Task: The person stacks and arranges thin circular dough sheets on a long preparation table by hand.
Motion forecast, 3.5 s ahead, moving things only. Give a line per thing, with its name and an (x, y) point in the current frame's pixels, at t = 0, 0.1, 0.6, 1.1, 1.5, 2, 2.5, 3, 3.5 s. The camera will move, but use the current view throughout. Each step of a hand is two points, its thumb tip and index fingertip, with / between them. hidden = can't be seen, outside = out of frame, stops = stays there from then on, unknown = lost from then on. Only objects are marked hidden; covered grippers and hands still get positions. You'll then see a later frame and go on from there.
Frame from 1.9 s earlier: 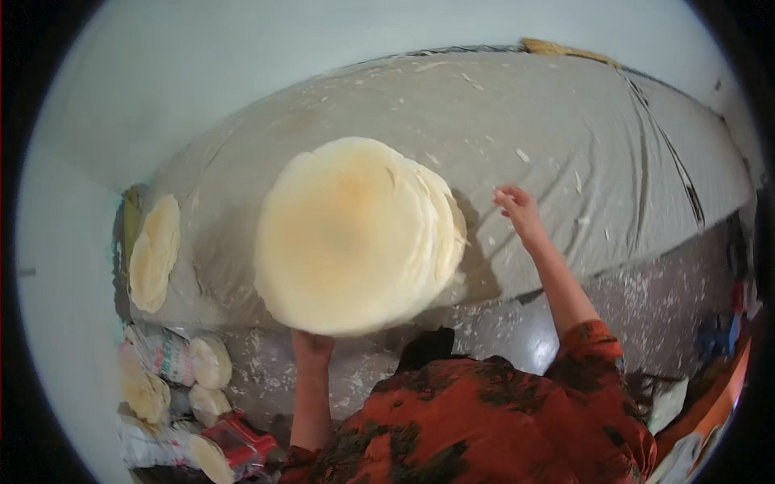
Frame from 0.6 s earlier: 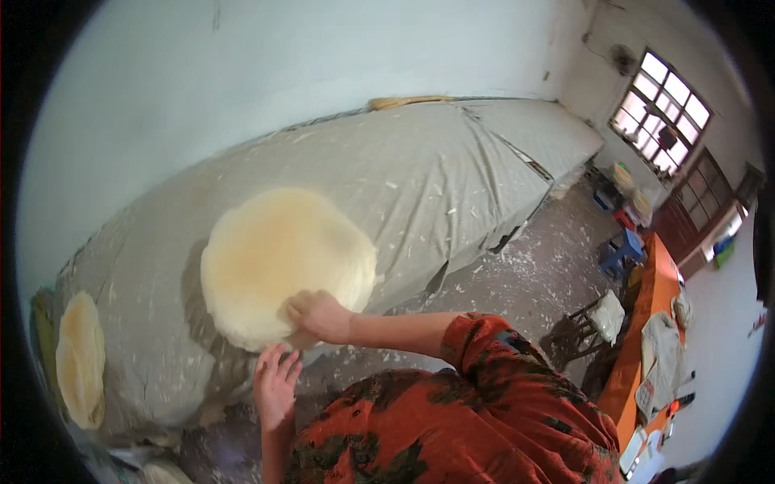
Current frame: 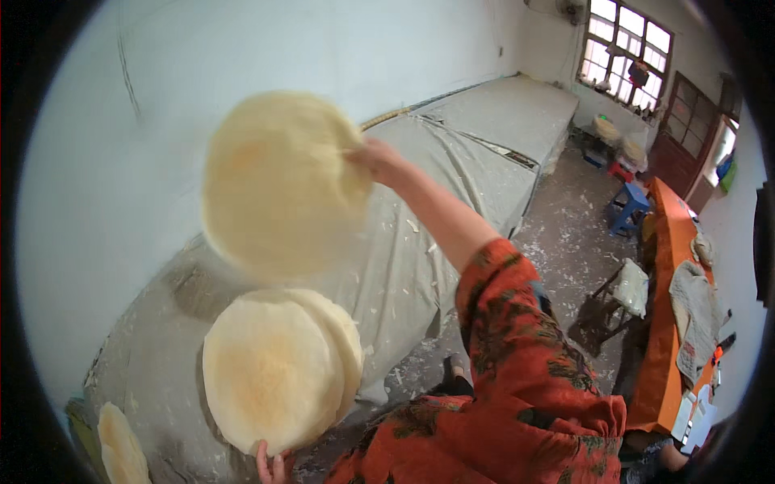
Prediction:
thick bunch of dough sheets: (286, 185) (337, 182) (400, 230) (424, 211) stops
left hand: (292, 462)/(275, 451) (284, 461)/(271, 453) (325, 351)/(313, 350) (417, 294)/(408, 293) (460, 316)/(452, 320) (440, 373)/(433, 374) (335, 426)/(317, 423) (335, 424)/(315, 426) (331, 420)/(309, 425)
right hand: (348, 161)/(346, 156) (396, 177)/(391, 173) (434, 242)/(431, 244) (513, 200)/(514, 197) (541, 184)/(542, 185) (461, 193)/(455, 189) (336, 388)/(305, 389) (327, 398)/(305, 397) (247, 184)/(245, 188)

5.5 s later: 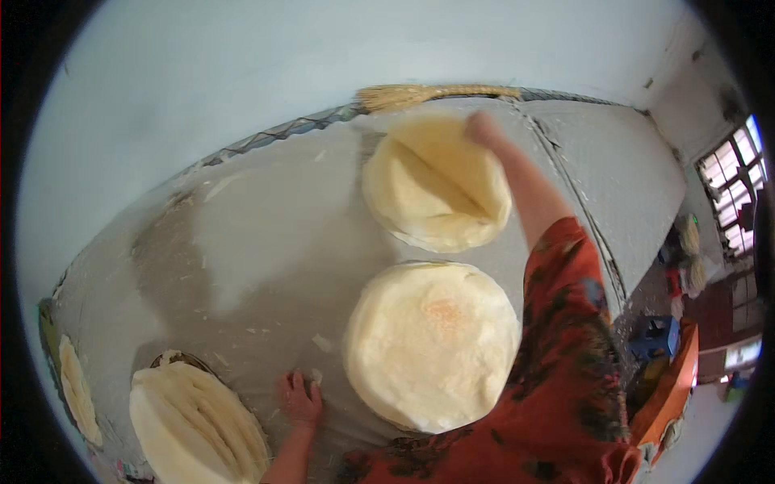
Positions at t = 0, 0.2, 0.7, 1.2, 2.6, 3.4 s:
thin round dough sheets: (446, 157) (536, 114) (531, 263) (559, 273) (547, 291) (547, 291)
left hand: (315, 386)/(300, 374) (312, 383)/(298, 371) (306, 377)/(292, 365) (346, 457)/(343, 447) outside outside
right hand: (465, 130)/(468, 131) (571, 103)/(566, 93) (540, 306)/(534, 302) (556, 316)/(553, 310) outside (118, 287)/(131, 281)

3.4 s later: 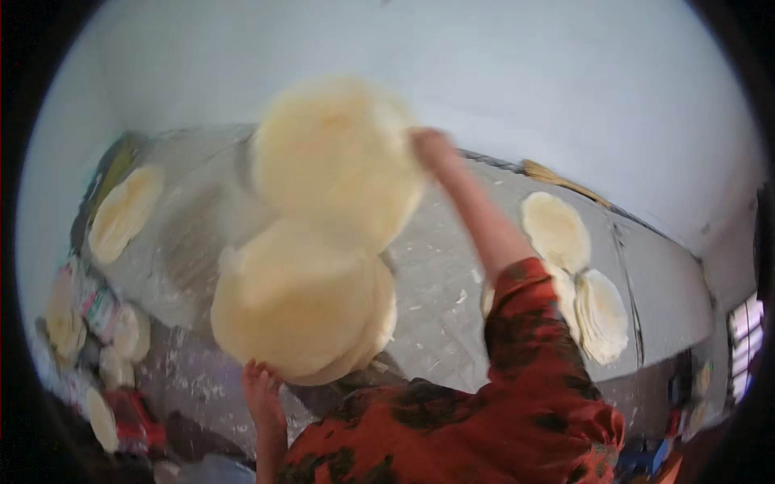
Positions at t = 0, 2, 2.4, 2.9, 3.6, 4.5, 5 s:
thin round dough sheets: (339, 163) (453, 176) stops
thin round dough sheets: hidden (271, 292) (257, 277) (277, 277) (342, 171) (350, 173) (350, 173)
thin round dough sheets: hidden hidden hidden hidden hidden (283, 281) (309, 270)
left hand: (269, 373)/(255, 358) (241, 366)/(236, 349) (250, 369)/(248, 359) (249, 355)/(251, 342) (229, 354)/(231, 349) (262, 342)/(268, 327) (267, 304)/(271, 299)
right hand: (419, 142)/(419, 148) (296, 343)/(297, 333) (280, 300)/(282, 294) (295, 344)/(292, 330) (361, 180)/(365, 165) (276, 347)/(283, 338) (281, 362)/(287, 352)

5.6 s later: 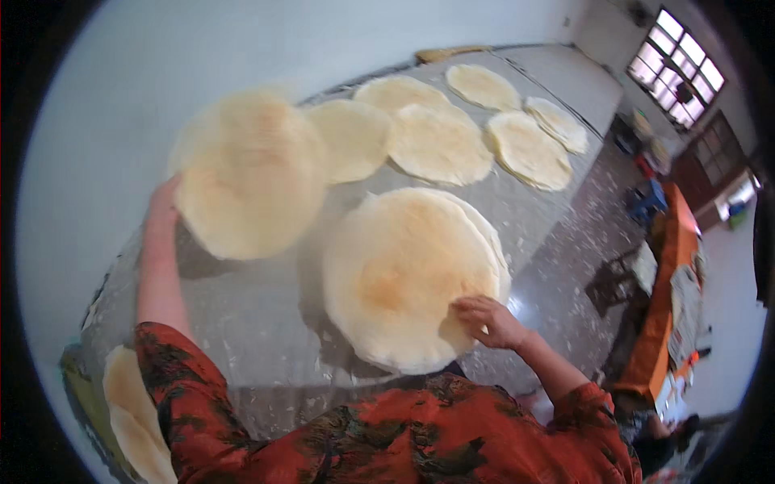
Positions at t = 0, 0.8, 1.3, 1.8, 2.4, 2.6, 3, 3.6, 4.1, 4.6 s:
tall stack of dough sheets: (415, 280) (415, 280) (415, 280) (415, 280) (415, 280) (421, 279) (428, 279) (450, 271) (433, 257) (421, 272)
thin round dough sheets: (251, 174) (223, 190) stops
thin round dough sheets: hidden (423, 263) (300, 163) (286, 226) (279, 228) (272, 229) stops
left hand: (180, 175)/(188, 174) (426, 321)/(422, 315) (239, 157)/(252, 160) (262, 258)/(248, 245) (249, 278)/(249, 282) (332, 343)/(347, 347) (355, 358)/(384, 343) (339, 359)/(369, 334) (335, 333)/(370, 309) (358, 357)/(385, 331)
right hand: (470, 333)/(461, 317) (460, 330)/(464, 315) (441, 359)/(441, 333) (449, 354)/(451, 337) (467, 352)/(470, 330) (511, 298)/(512, 294) (500, 267)/(484, 279) (509, 243)/(479, 255) (487, 250)/(471, 252) (488, 256)/(468, 257)

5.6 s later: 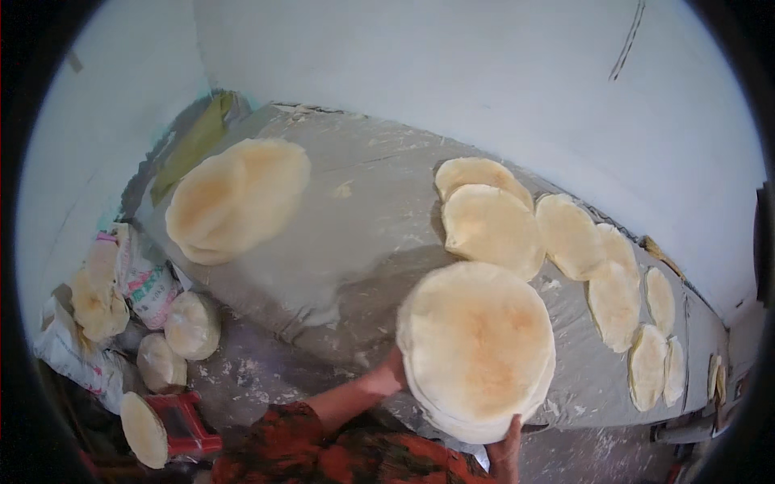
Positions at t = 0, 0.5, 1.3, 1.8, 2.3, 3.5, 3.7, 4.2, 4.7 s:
tall stack of dough sheets: (476, 351) (343, 293) (350, 297) stops
thin round dough sheets: hidden hidden (328, 273) (458, 212) (597, 353) stops
thin round dough sheets: hidden hidden hidden hidden hidden (483, 283) (483, 283) (491, 277) (503, 235)
thin round dough sheets: hidden hidden hidden hidden hidden (561, 301) (554, 326) stops
left hand: (431, 358)/(437, 335) (295, 311)/(301, 299) (271, 338)/(276, 339) (298, 356)/(302, 337) (264, 324)/(263, 319) (292, 330)/(294, 319) (287, 333)/(289, 322) (317, 341)/(318, 331) (285, 333)/(286, 321)
right hand: (521, 411)/(504, 398) (387, 388)/(390, 397) (314, 335)/(319, 325) (491, 230)/(495, 227) (538, 384)/(542, 381) (569, 353)/(571, 349) (543, 380)/(548, 381) (439, 265)/(458, 260) (547, 244)/(548, 242)

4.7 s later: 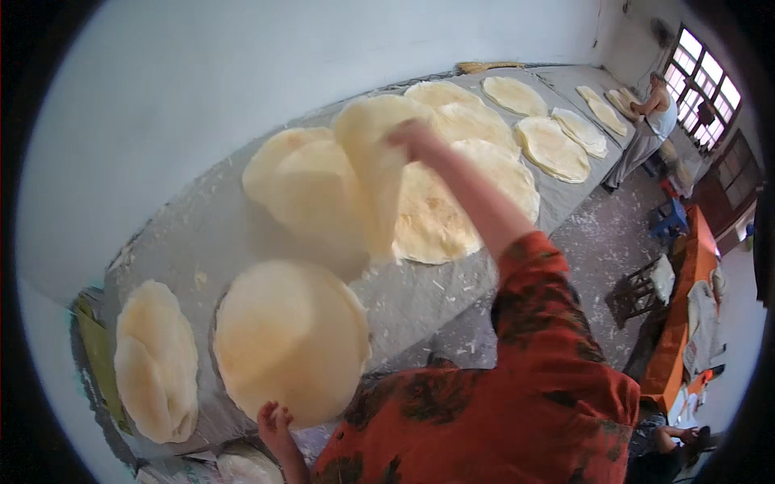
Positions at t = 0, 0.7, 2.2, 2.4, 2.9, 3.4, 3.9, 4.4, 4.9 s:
thin round dough sheets: (373, 169) (454, 189) hidden hidden hidden hidden hidden hidden hidden
thin round dough sheets: (434, 218) (478, 257) (451, 221) (451, 221) (451, 221) hidden hidden hidden hidden
browned round dough sheet: (140, 387) (140, 387) (140, 387) (140, 387) (140, 387) (135, 384) (83, 376) (121, 369) (80, 356)
left hand: (287, 403)/(280, 394) (386, 327)/(383, 315) (297, 406)/(286, 404) (315, 439)/(303, 438) outside (201, 457)/(203, 452) (175, 412)/(174, 411) (164, 394)/(168, 390) (155, 399)/(156, 395)
right hand: (412, 147)/(412, 143) (522, 286)/(516, 278) (334, 372)/(305, 351) (332, 369)/(301, 348) (247, 374)/(231, 368) (186, 372)/(174, 375) (127, 363)/(115, 362) (180, 386)/(167, 373) (106, 330)/(106, 327)

